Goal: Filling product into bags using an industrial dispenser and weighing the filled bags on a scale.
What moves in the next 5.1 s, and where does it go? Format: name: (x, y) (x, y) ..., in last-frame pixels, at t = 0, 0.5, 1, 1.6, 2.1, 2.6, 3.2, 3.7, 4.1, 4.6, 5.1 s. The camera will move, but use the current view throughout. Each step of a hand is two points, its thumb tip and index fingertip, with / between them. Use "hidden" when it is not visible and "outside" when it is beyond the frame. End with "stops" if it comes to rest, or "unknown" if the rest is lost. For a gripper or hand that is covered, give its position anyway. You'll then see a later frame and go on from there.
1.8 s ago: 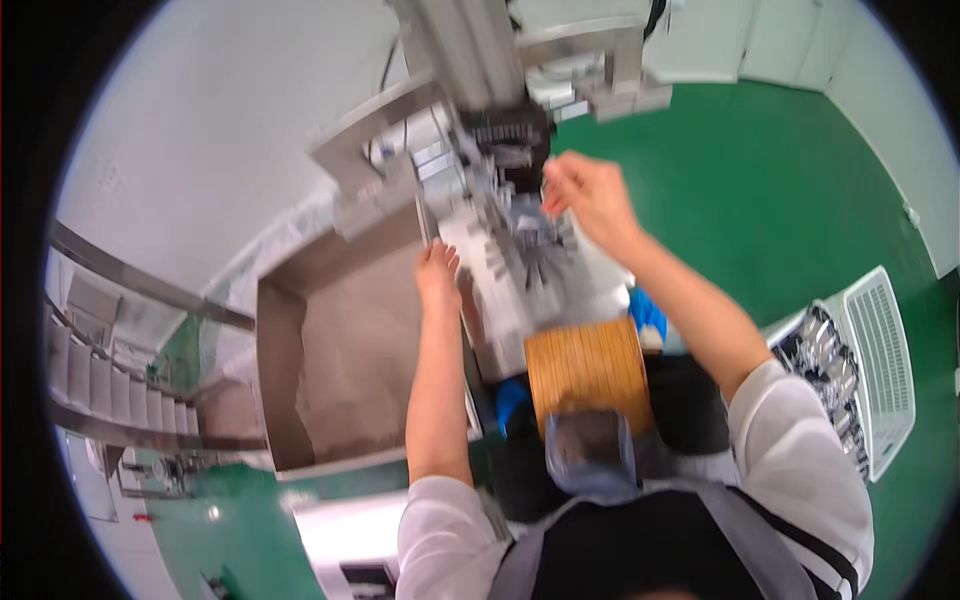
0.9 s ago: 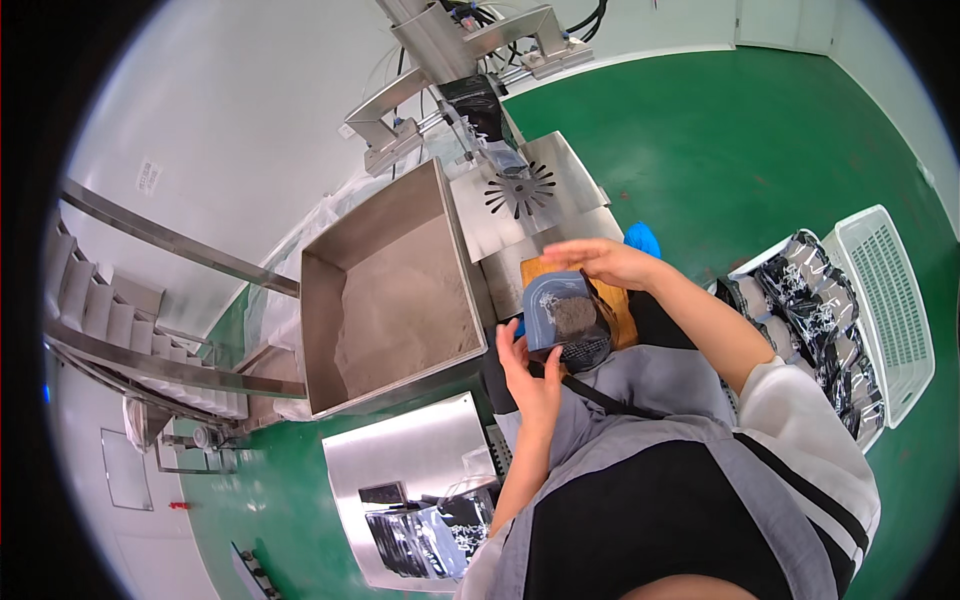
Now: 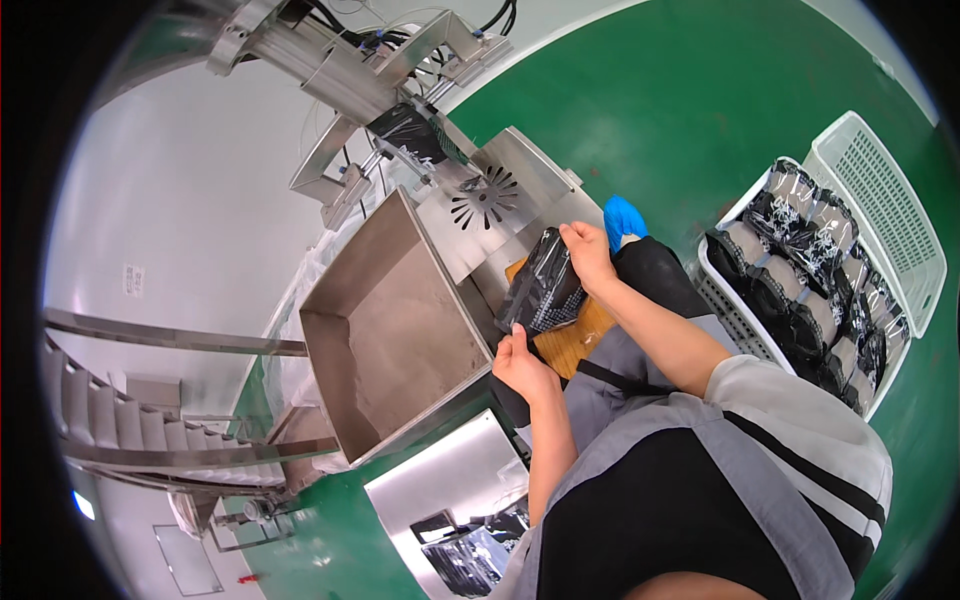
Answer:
black printed pouch with clear window: (546, 288) (531, 306) (538, 302) (594, 345) (822, 238) (869, 352) (842, 276) (831, 291) hidden hidden hidden
left hand: (516, 328)/(524, 337) (538, 253)/(542, 260) (516, 295)/(519, 301) (549, 342)/(543, 344) (800, 171)/(785, 172) (754, 324)/(750, 315) (474, 503)/(459, 508) (498, 526)/(487, 534) (508, 520)/(497, 528) (549, 545)/(546, 547) (520, 545)/(521, 548)
right hand: (562, 227)/(569, 248) (543, 238)/(554, 260) (528, 233)/(541, 248) (592, 337)/(597, 327) (887, 260)/(891, 261) (851, 348)/(852, 350) (852, 260)/(861, 249) (860, 232)/(863, 240) (879, 256)/(887, 257) (871, 182)/(871, 177) (650, 269)/(637, 263)

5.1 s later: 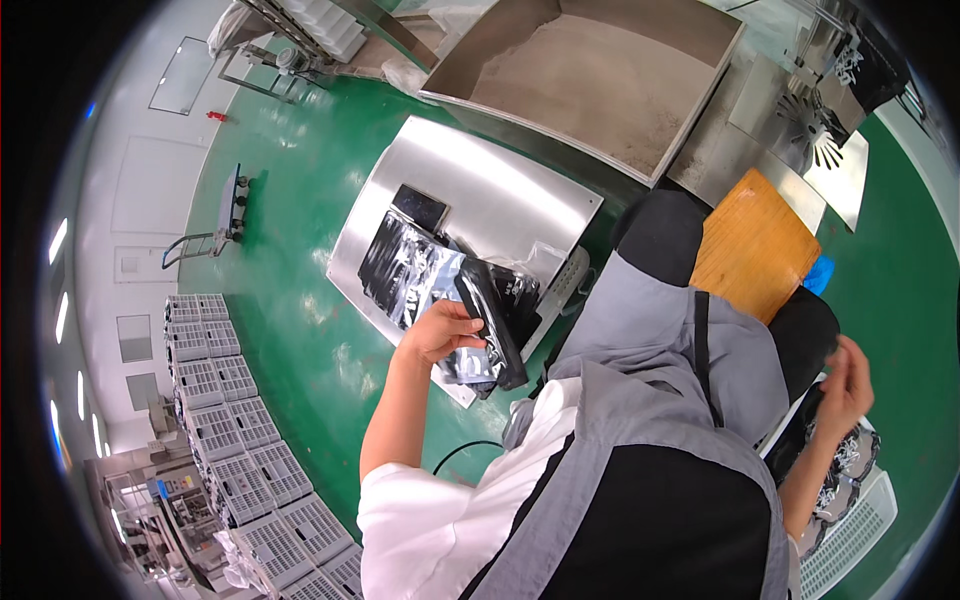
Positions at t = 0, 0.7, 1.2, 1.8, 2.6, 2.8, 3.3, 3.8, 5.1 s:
black printed pouch with clear window: (855, 78) (855, 78) (855, 78) (855, 78) (855, 78) (855, 78) (856, 97) (793, 245) (790, 256)
black printed pouch with clear window: (477, 322) (729, 134) (797, 129) (822, 205) (908, 313) (898, 271) (885, 231) (828, 402) (869, 91)
left hand: (485, 318)/(482, 321) (779, 195)/(763, 192) (809, 166)/(795, 167) (834, 314)/(829, 309) (770, 39)/(773, 50) (764, 67)/(756, 60) (829, 174)/(805, 105) (733, 292)/(720, 228) (804, 63)/(800, 51)
right hand: (846, 355)/(847, 338) (777, 212)/(777, 200) (807, 211)/(812, 197) (771, 186)/(801, 152) (897, 213)/(908, 240) (872, 177)/(885, 194) (862, 117)/(868, 140) (790, 296)/(801, 300) (875, 111)/(874, 118)

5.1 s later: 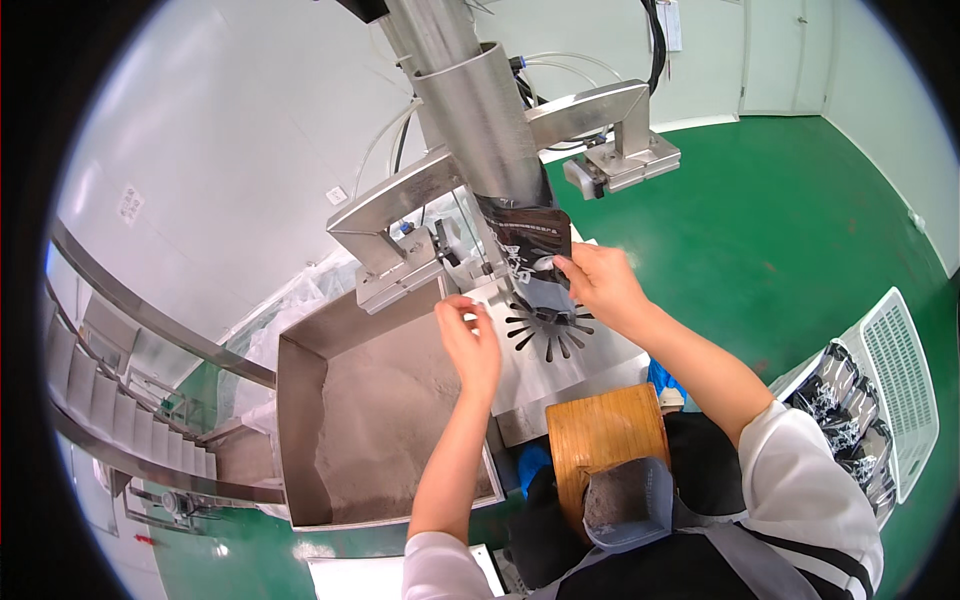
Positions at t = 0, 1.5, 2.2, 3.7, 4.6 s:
black printed pouch with clear window: (627, 504) (620, 498) (593, 490) (595, 498) (653, 551)
left hand: (475, 304)/(462, 296) (532, 519)/(513, 498) (582, 514)/(577, 503) (601, 462)/(600, 464) (566, 537)/(568, 538)
right hand: (558, 261)/(563, 265) (582, 493)/(569, 488) (618, 457)/(592, 448) (601, 426)/(606, 435) (625, 543)/(618, 525)

